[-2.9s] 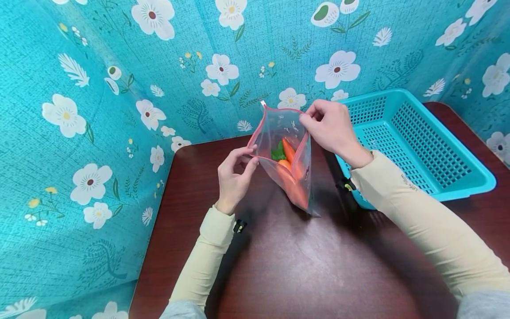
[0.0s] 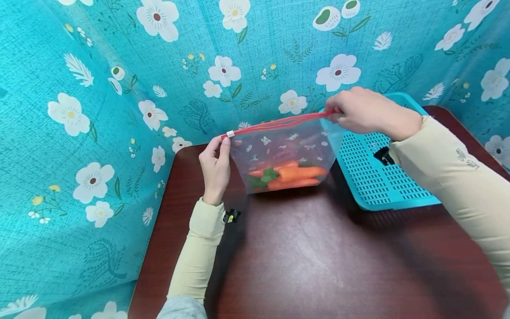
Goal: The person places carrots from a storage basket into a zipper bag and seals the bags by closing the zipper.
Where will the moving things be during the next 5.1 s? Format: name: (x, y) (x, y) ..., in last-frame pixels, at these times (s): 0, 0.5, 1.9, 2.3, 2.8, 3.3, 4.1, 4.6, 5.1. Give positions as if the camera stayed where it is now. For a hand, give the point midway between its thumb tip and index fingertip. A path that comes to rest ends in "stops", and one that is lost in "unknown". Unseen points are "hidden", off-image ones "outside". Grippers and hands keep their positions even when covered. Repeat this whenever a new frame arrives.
clear zipper bag of carrots: (284, 156) (282, 154) (280, 158) (280, 159) (281, 158) (280, 157) (270, 154) stops
left hand: (236, 137) (238, 138) (239, 141) (239, 142) (237, 141) (232, 140) (217, 142) (213, 140) (230, 148)
right hand: (334, 118) (320, 121) (240, 139) (243, 138) (253, 134) (268, 128) (302, 113) (313, 106) (320, 103)

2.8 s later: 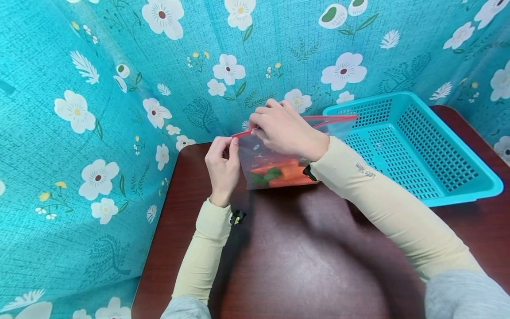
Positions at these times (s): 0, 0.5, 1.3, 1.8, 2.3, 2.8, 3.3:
clear zipper bag of carrots: (285, 158) (284, 156) (274, 153) (271, 149) (274, 149) (271, 148) (268, 174)
left hand: (241, 140) (237, 139) (221, 141) (217, 138) (234, 147) (233, 157) (233, 171)
right hand: (257, 132) (272, 127) (307, 112) (319, 105) (325, 102) (320, 125) (316, 145)

